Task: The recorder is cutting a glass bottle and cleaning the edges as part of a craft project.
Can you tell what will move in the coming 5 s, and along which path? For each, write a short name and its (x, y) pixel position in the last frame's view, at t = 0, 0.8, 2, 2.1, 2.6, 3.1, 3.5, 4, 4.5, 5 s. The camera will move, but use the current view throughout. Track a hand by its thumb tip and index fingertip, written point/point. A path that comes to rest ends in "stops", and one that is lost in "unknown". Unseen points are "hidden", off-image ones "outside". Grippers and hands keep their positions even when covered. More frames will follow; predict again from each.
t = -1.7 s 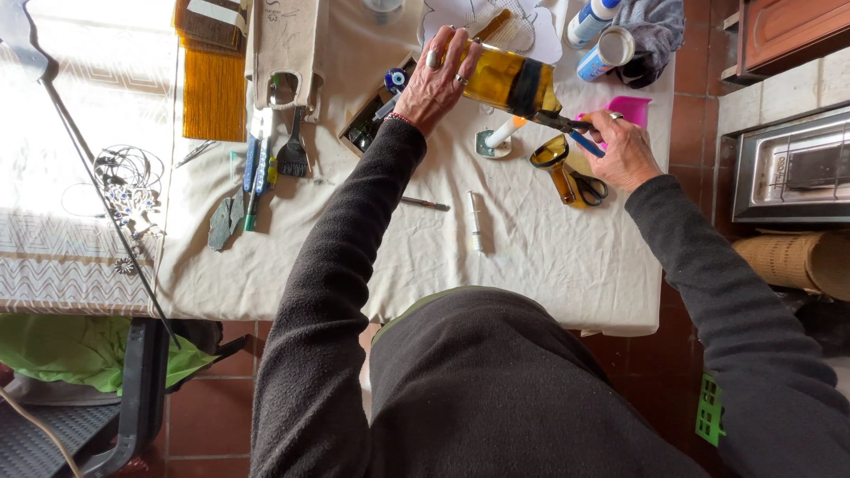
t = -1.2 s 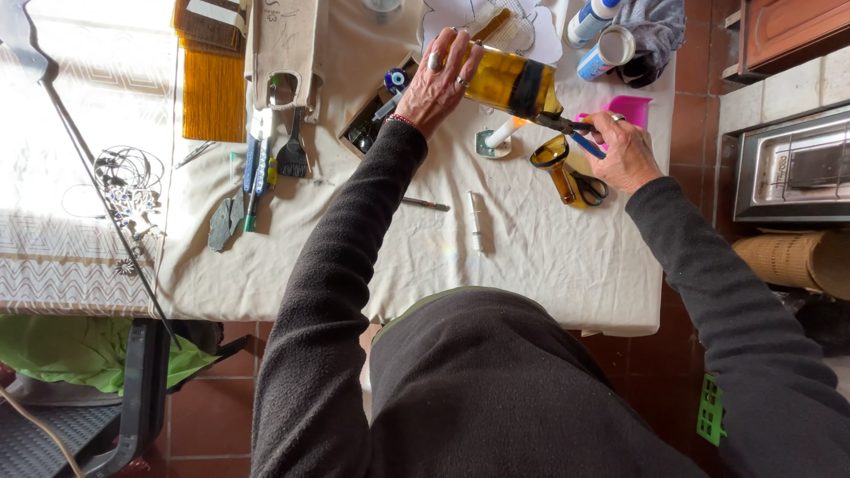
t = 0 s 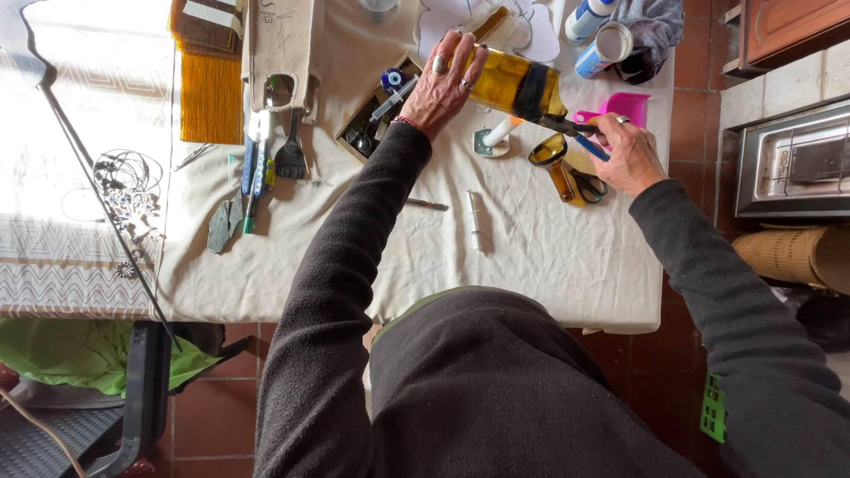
amber glass bottle body: (491, 80) (487, 64) (474, 69) (475, 71) (476, 68) (478, 74) (465, 77) (463, 85) (418, 125) (431, 144)
amber glass ring with black band: (547, 96) (566, 80) (555, 96) (550, 90) (553, 100) (553, 112) (549, 117) (523, 141) stops
small blue-handled pliers: (578, 131) (594, 128) (568, 112) (565, 108) (578, 119) (580, 130) (592, 139) (624, 193) (592, 228) (575, 241)
left hand: (452, 72)/(482, 44) (448, 62)/(471, 26) (464, 103)/(466, 36) (463, 103)/(466, 37) (465, 103)/(469, 33) (469, 114)/(473, 42) (482, 123)/(455, 69) (480, 117)/(472, 91) (442, 155)/(431, 135) (447, 163)/(446, 149)
right hand: (587, 141)/(594, 128) (596, 141)/(608, 127) (601, 107)/(603, 109) (599, 107)/(599, 104) (590, 129)/(588, 137) (601, 147)/(605, 147) (630, 157)/(628, 154) (627, 203)/(637, 195) (584, 240)/(621, 236) (568, 247)/(607, 235)

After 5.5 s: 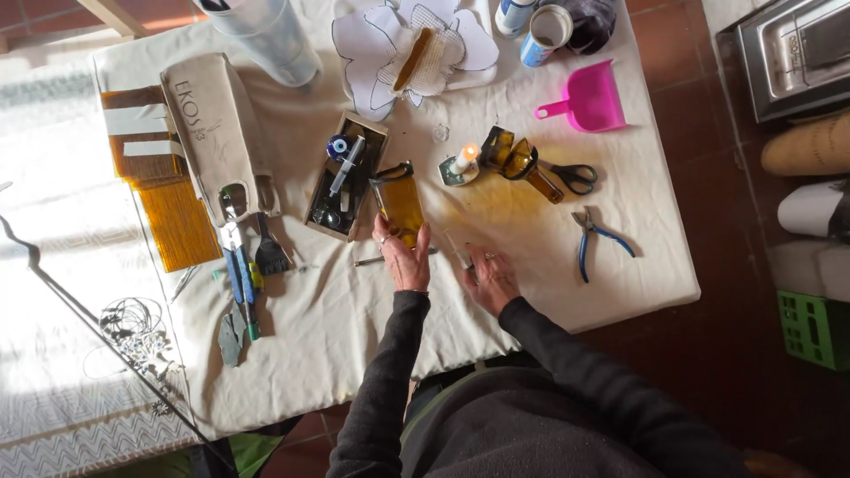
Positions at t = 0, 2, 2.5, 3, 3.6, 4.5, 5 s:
amber glass bottle body: (400, 206) (424, 220) (424, 220) (424, 220) (424, 220) (420, 211) (411, 228)
gray and purple cloth: (588, 21) (588, 21) (588, 21) (588, 21) (588, 21) (588, 21) (582, 106)

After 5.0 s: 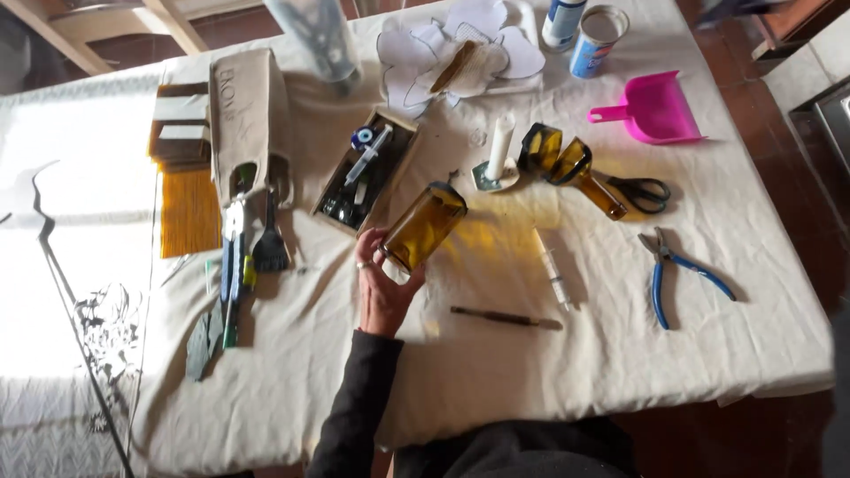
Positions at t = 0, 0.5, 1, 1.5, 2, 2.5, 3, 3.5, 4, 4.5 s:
amber glass bottle body: (422, 230) (413, 226) (400, 214) (404, 221) (394, 230) (356, 258) (412, 237) (435, 251) (444, 263) (442, 263)
small blue-handled pliers: (671, 264) (671, 264) (671, 264) (671, 264) (671, 264) (671, 264) (671, 264) (690, 280) (559, 291) (528, 317)
gray and purple cloth: (631, 107) (645, 204) (663, 327) (664, 336) (758, 289) (527, 334) (448, 357) stops
left hand: (419, 264)/(373, 227) (370, 260)/(361, 233) (341, 252)/(360, 233) (342, 250)/(377, 243) (348, 260)/(380, 254) (327, 278)/(372, 265) (348, 260)/(386, 258) (365, 258)/(396, 257) (375, 257)/(400, 271) (377, 259)/(397, 274)

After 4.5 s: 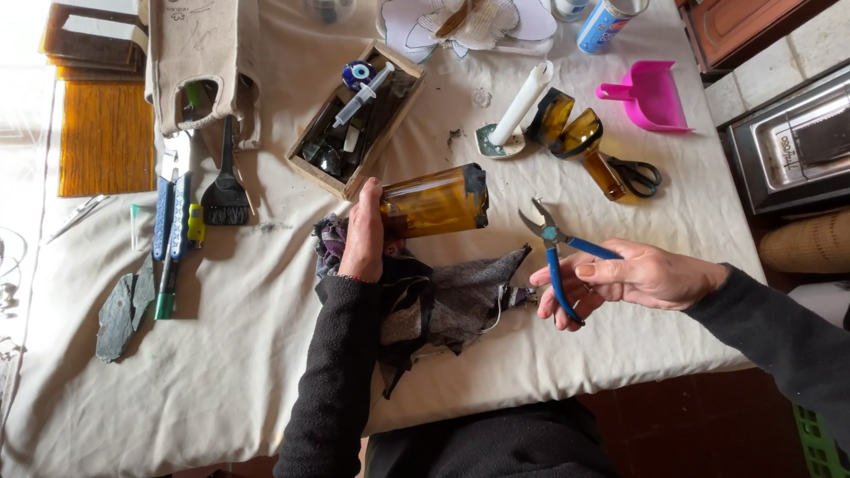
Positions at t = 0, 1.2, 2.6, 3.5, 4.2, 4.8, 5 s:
small blue-handled pliers: (560, 244) (562, 219) (590, 234) (600, 229) (546, 208) stops
right hand: (583, 269)/(535, 280) (582, 224)/(600, 213) (604, 256)/(624, 234) (611, 252)/(608, 231) (566, 230)/(562, 217) (565, 227)/(559, 210) (568, 226)/(558, 208)

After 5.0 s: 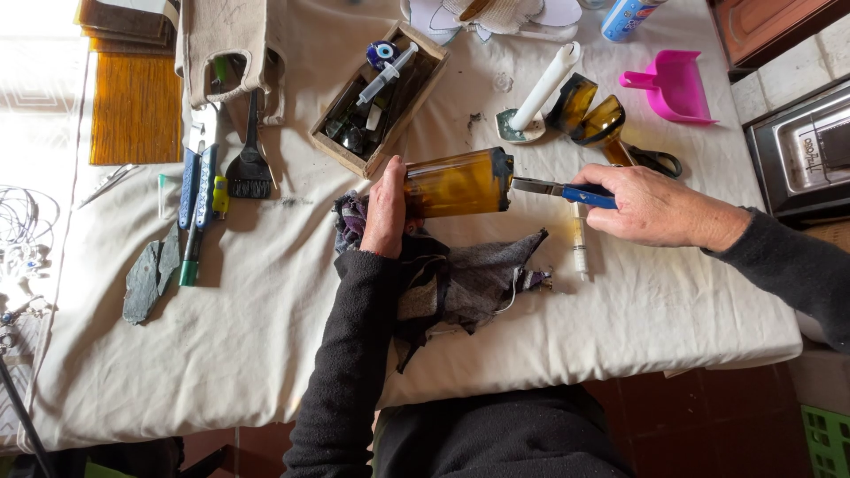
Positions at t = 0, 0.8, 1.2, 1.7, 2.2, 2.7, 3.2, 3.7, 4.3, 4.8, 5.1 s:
amber glass bottle body: (456, 183) (456, 186) (455, 186) (451, 182) (448, 178) (455, 176) (449, 173) (451, 175) (447, 174) (448, 174) (448, 167)
small blue-handled pliers: (564, 191) (563, 194) (560, 197) (656, 134) outside outside outside (625, 181) (558, 191) (569, 182) (628, 179)
left hand: (395, 158)/(419, 181) (393, 158)/(416, 177) (393, 159)/(418, 180) (390, 156)/(416, 175) (385, 152)/(414, 159) (391, 149)/(422, 158) (385, 148)/(417, 155) (390, 154)/(416, 160) (383, 153)/(416, 176) (380, 154)/(406, 159) (380, 156)/(400, 145)
right hand: (588, 213)/(578, 196) (587, 217)/(584, 209) (576, 223)/(579, 215) (655, 168)/(652, 167) outside outside outside (630, 208)/(612, 198) (583, 213)/(577, 175) (589, 206)/(586, 168) (618, 203)/(633, 177)

